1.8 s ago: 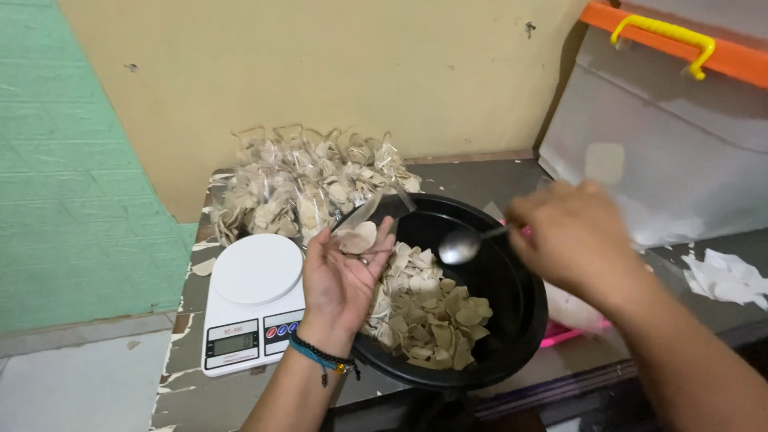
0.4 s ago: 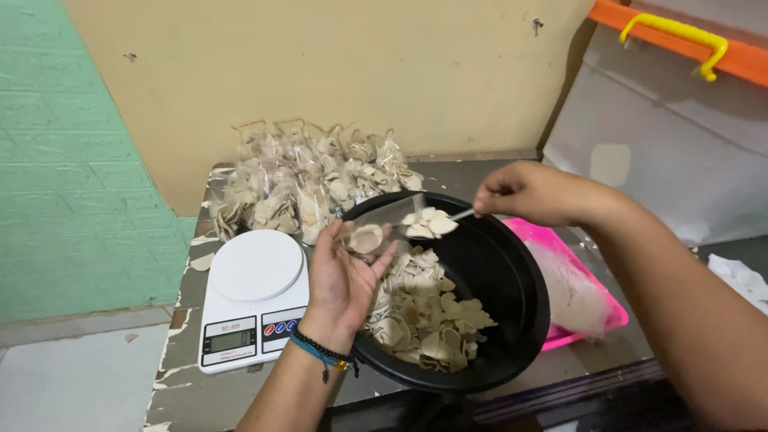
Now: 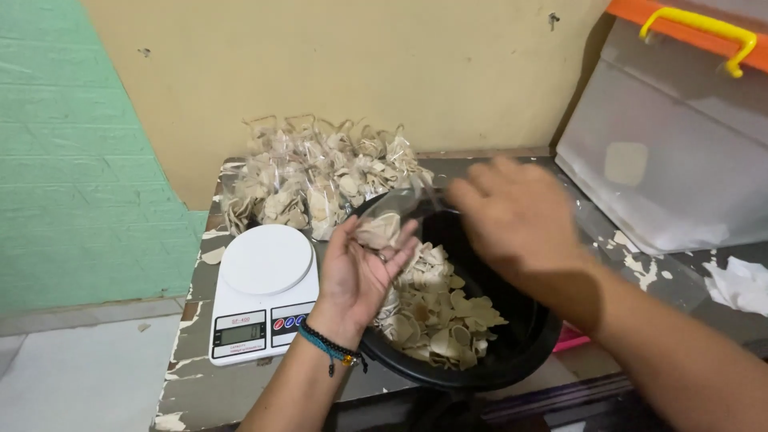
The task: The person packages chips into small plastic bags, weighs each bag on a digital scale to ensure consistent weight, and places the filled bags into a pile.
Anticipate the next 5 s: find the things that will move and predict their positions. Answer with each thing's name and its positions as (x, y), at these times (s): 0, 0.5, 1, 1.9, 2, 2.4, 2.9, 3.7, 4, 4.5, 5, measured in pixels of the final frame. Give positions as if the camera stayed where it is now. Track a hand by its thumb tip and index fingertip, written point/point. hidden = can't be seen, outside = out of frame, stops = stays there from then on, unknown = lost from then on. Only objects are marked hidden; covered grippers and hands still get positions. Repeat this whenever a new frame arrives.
metal spoon: (461, 244) (455, 276) (449, 307) (452, 304) (445, 312) (456, 299) (458, 212) (508, 205) (469, 279) (440, 309) (497, 251)
small clear plastic bag of chips: (384, 224) (365, 222) (374, 225) (379, 224) (377, 225) (379, 225) (422, 229) (392, 218) stops
left hand: (353, 216)/(378, 218) (326, 219)/(361, 204) (333, 222)/(362, 211) (340, 222)/(359, 221) (340, 222)/(360, 220) (341, 219)/(359, 218) (397, 223)/(405, 220) (384, 220)/(377, 232) (385, 222)/(393, 219) (387, 224)/(387, 203) (390, 227)/(381, 219)
right hand: (457, 202)/(461, 198) (455, 309)/(457, 311) (470, 298)/(469, 297) (461, 305)/(462, 308) (458, 303)/(458, 306) (477, 288)/(476, 294) (479, 205)/(490, 211) (546, 192)/(552, 195) (485, 266)/(487, 266) (452, 297)/(451, 299) (527, 236)/(518, 243)

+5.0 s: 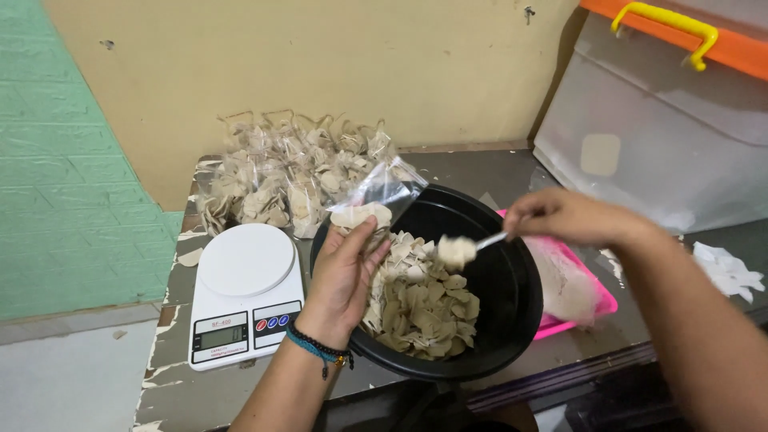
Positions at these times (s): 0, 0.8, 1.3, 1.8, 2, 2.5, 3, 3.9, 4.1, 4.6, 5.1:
metal spoon: (480, 245) (472, 141) (444, 278) (436, 293) (446, 288) (440, 305) (501, 214) (452, 175) (454, 194) (500, 239) (482, 257)
small clear plastic bag of chips: (370, 212) (352, 209) (367, 219) (363, 214) (364, 214) (366, 215) (376, 215) (390, 211) (395, 220) (402, 213) (382, 225)
left hand: (373, 223)/(365, 216) (335, 205)/(360, 198) (347, 210)/(368, 211) (367, 227)/(364, 219) (374, 229)/(368, 221) (376, 231)/(364, 226) (385, 236)/(360, 237) (394, 236)/(403, 233) (400, 239)/(412, 228) (413, 242)/(390, 199) (393, 265)/(382, 215)
right hand: (509, 229)/(500, 236) (515, 157)/(520, 152) (452, 272)/(454, 276) (454, 278)/(453, 283) (471, 271)/(470, 271) (455, 292)/(451, 300) (537, 200)/(533, 214) (517, 172)/(508, 183) (516, 192)/(510, 197) (547, 261)/(540, 255) (522, 278)/(513, 279)

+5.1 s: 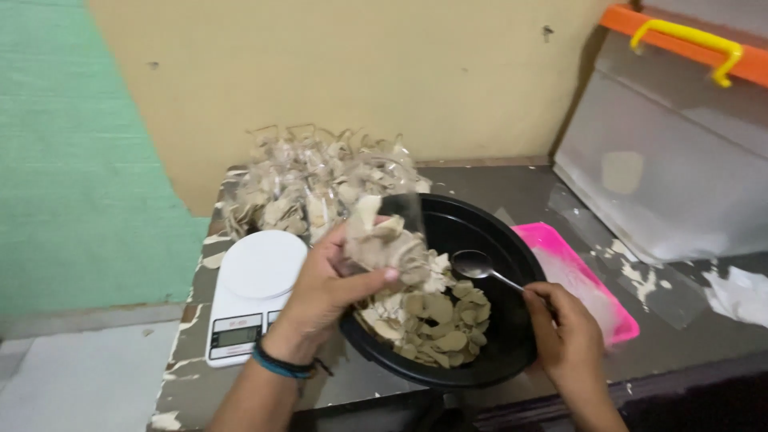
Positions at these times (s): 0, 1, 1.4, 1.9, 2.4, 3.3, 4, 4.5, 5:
metal spoon: (490, 272) (495, 272) (497, 271) (497, 272) (495, 272) (474, 293) (461, 308) (452, 319) (493, 287)
small clear plastic bag of chips: (386, 238) (253, 259) (257, 263) (257, 263) (258, 262) (241, 247) (396, 247) (402, 247) (410, 254)
left hand: (395, 277)/(388, 228) (270, 263)/(241, 247) (219, 261)/(192, 249) (132, 278)/(116, 282) (233, 248)/(229, 253) (188, 237)/(194, 237) (411, 266)/(384, 224) (412, 271)/(388, 225) (426, 286)/(409, 239)
right hand: (530, 296)/(521, 296) (533, 297)/(530, 294) (534, 296)/(531, 293) (534, 297)/(531, 294) (533, 297)/(530, 295) (507, 281)/(511, 287) (466, 298)/(471, 303) (465, 307)/(465, 313) (518, 267)/(515, 278)

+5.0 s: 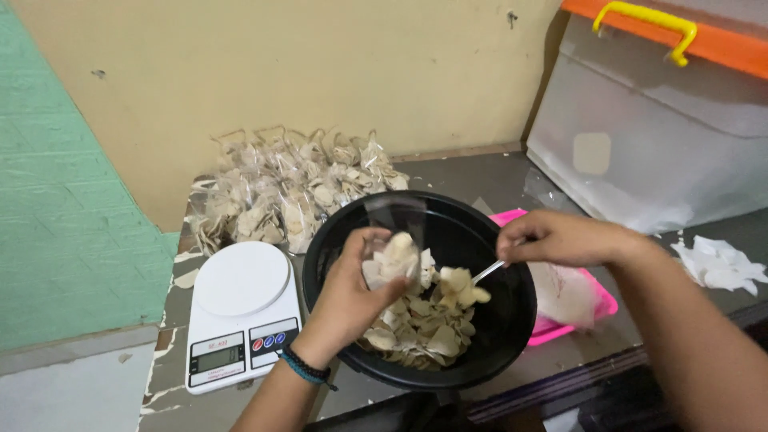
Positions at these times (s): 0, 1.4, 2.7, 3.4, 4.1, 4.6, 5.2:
metal spoon: (479, 277) (553, 265) (496, 284) (499, 283) (495, 286) (511, 238) (471, 246)
small clear plastic bag of chips: (394, 252) (235, 215) (237, 272) (235, 273) (208, 274) (376, 268) (416, 283)
left hand: (412, 284)/(391, 237) (245, 228)/(238, 214) (169, 265)/(154, 271) (202, 257)/(177, 287) (170, 256)/(171, 263) (382, 321)/(344, 242) (422, 320)/(397, 258)
right hand: (502, 255)/(500, 266) (600, 281)/(597, 283) (540, 298)/(535, 296) (542, 299)/(537, 297) (539, 300)/(534, 299) (560, 258)/(558, 254) (533, 242)/(540, 256)

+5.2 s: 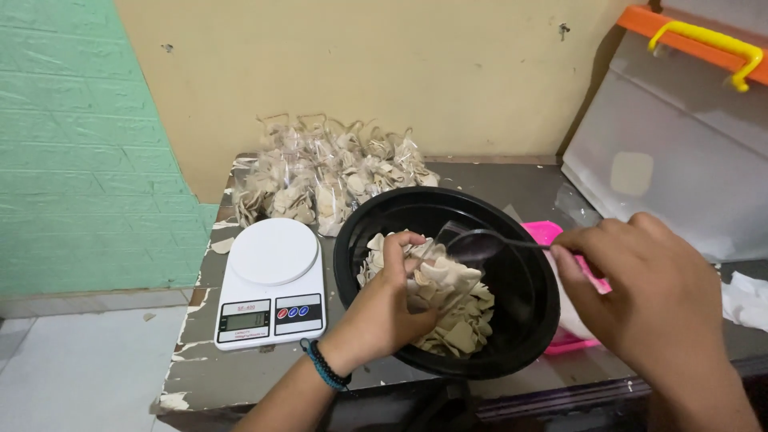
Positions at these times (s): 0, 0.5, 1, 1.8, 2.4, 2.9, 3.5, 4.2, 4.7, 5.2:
metal spoon: (502, 245) (484, 261) (467, 256) (478, 270) (503, 229) (529, 277) (524, 284) stops
small clear plastic bag of chips: (442, 276) (439, 272) (442, 280) (443, 278) (436, 277) (290, 202) (273, 243) (273, 246) (273, 246) (267, 233)
left hand: (445, 310)/(427, 248) (451, 320)/(431, 249) (448, 320)/(432, 247) (450, 315)/(441, 251) (431, 269)/(441, 261) (275, 190)/(289, 192) (248, 220)/(226, 249) (132, 253)/(126, 266) (225, 242)/(221, 253) (251, 229)/(255, 232)
right hand: (565, 247)/(570, 262) (523, 247)/(537, 259) (511, 242)/(518, 258) (518, 251)/(518, 266) (548, 237)/(547, 238) (570, 301)/(563, 299) (563, 307)/(558, 302) stops

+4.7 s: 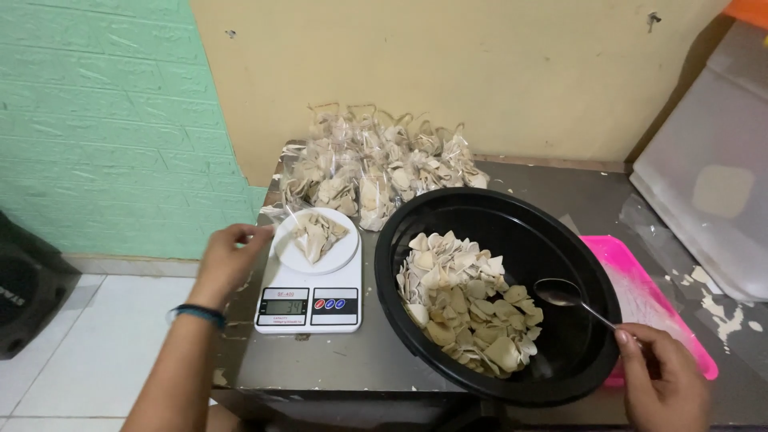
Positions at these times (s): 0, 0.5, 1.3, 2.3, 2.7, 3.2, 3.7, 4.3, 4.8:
metal spoon: (580, 302) (579, 302) (582, 300) (554, 254) (531, 264) (523, 282) (521, 249) (538, 250) (561, 279)
small clear plastic bag of chips: (314, 235) (310, 222) (448, 238) (495, 281) (491, 277) (496, 288) (494, 281) (490, 291) (500, 301)
left hand: (269, 227)/(265, 238) (295, 217)/(298, 220) (454, 279)/(427, 212) (484, 315)/(487, 265) (482, 315)/(487, 267) (488, 328)/(493, 281) (486, 328)/(500, 294) (488, 334)/(499, 284) (495, 329)/(503, 308)
right hand: (623, 336)/(617, 328) (621, 337)/(615, 329) (621, 336)/(615, 326) (661, 255)/(633, 257) (648, 258)/(611, 268) (611, 294)/(609, 292) (598, 258)/(612, 291) (623, 254)/(622, 260) (614, 268)/(628, 267)

